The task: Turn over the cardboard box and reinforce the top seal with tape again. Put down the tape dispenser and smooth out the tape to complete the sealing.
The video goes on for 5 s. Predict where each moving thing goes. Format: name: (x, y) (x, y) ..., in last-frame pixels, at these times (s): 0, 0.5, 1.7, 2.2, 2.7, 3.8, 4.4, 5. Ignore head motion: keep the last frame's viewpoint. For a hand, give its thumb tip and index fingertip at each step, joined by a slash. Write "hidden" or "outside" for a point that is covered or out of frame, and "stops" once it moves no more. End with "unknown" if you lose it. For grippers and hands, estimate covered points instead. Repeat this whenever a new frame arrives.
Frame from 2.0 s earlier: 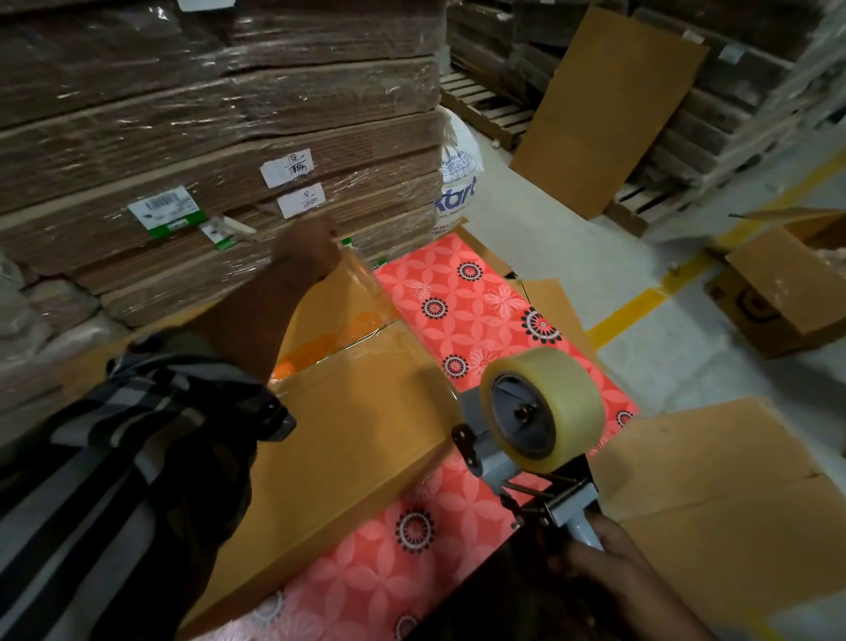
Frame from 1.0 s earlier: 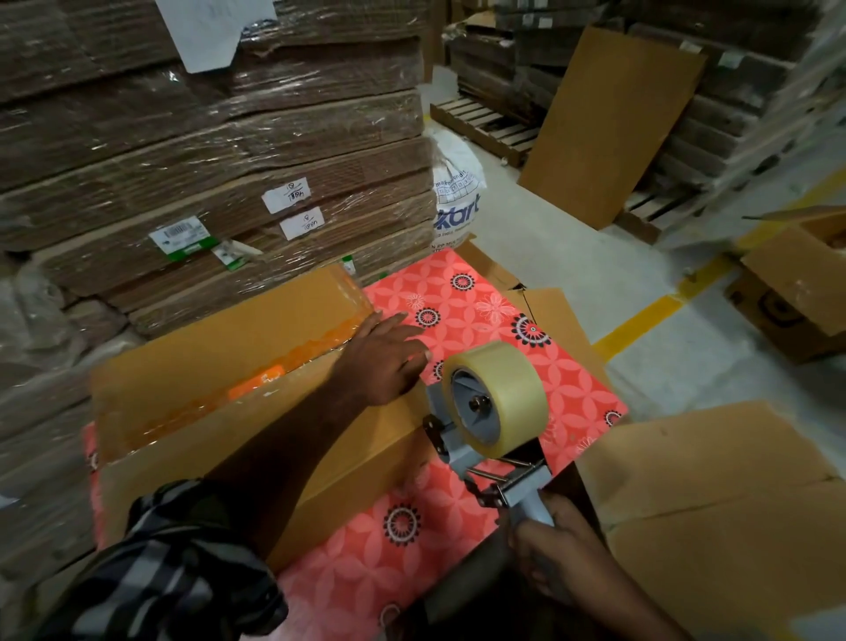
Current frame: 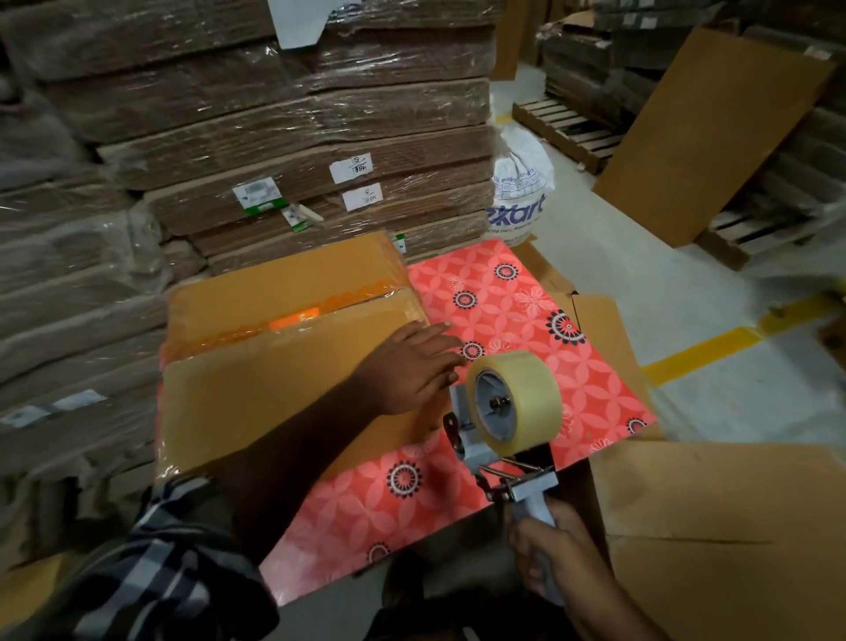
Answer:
handheld tape dispenser: (505, 431) (497, 385) (477, 379) (504, 420) (528, 334) (520, 348) (520, 340) (520, 340)
left hand: (452, 373)/(460, 357) (448, 336)/(452, 328) (436, 320)/(455, 314) (433, 319)/(453, 298) (438, 320)/(453, 299) (436, 318)/(450, 293) (383, 304)/(379, 271) (361, 282)/(348, 264)
right hand: (512, 545)/(507, 531) (507, 482)/(504, 472) (492, 449)/(495, 452) (503, 481)/(504, 488) (534, 377)/(556, 387) (529, 384)/(560, 376) (408, 349)/(418, 315) (382, 288)/(393, 264)

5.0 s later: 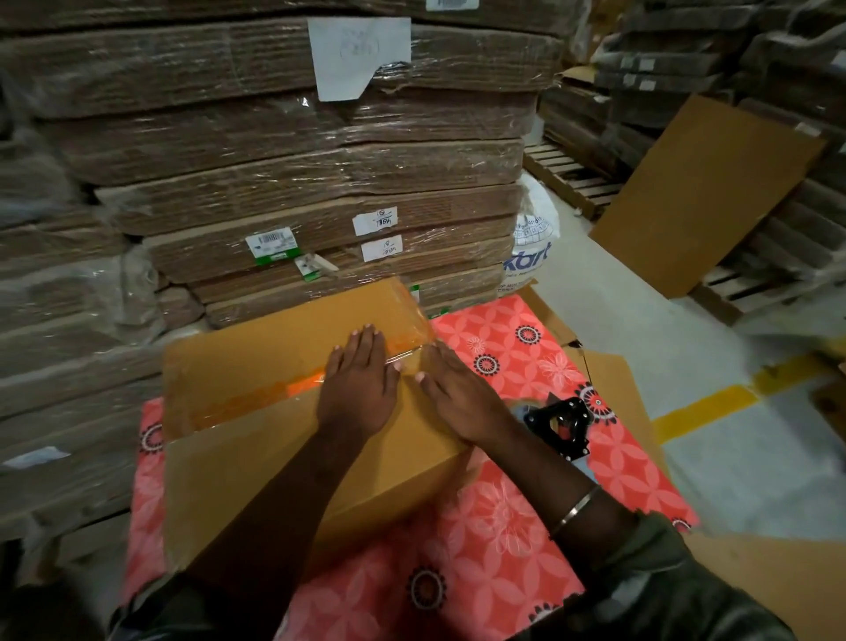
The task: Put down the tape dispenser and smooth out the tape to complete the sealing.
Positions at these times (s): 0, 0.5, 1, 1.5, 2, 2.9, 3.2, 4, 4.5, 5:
right hand: (420, 375)/(430, 343) (393, 308)/(394, 311) (391, 265)/(410, 288) (385, 289)/(394, 300) (459, 400)/(463, 375) (480, 466)/(506, 416) (514, 490)/(504, 458) (469, 468)/(472, 426) (490, 473)/(497, 408) (470, 465)/(470, 430)

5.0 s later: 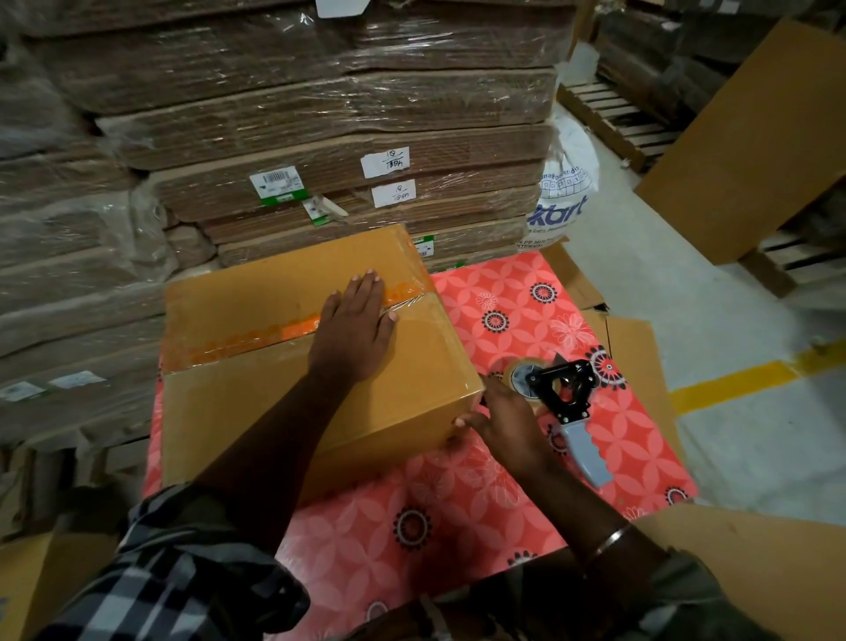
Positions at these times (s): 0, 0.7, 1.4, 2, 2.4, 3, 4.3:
taped cardboard box: (312, 365) (312, 365) (322, 369) (323, 362) (329, 360) (316, 358) (338, 387)
left hand: (390, 313)/(377, 283) (391, 314)/(377, 282) (230, 277)/(207, 261) (182, 314)/(159, 354) (167, 388)/(178, 404) (173, 429)/(195, 416) (228, 506)/(205, 479)
right hand: (459, 418)/(462, 385) (484, 418)/(474, 417) (400, 467)/(397, 453) (370, 413)/(380, 411) (426, 370)/(433, 344) (426, 450)/(438, 395) (483, 447)/(478, 400)

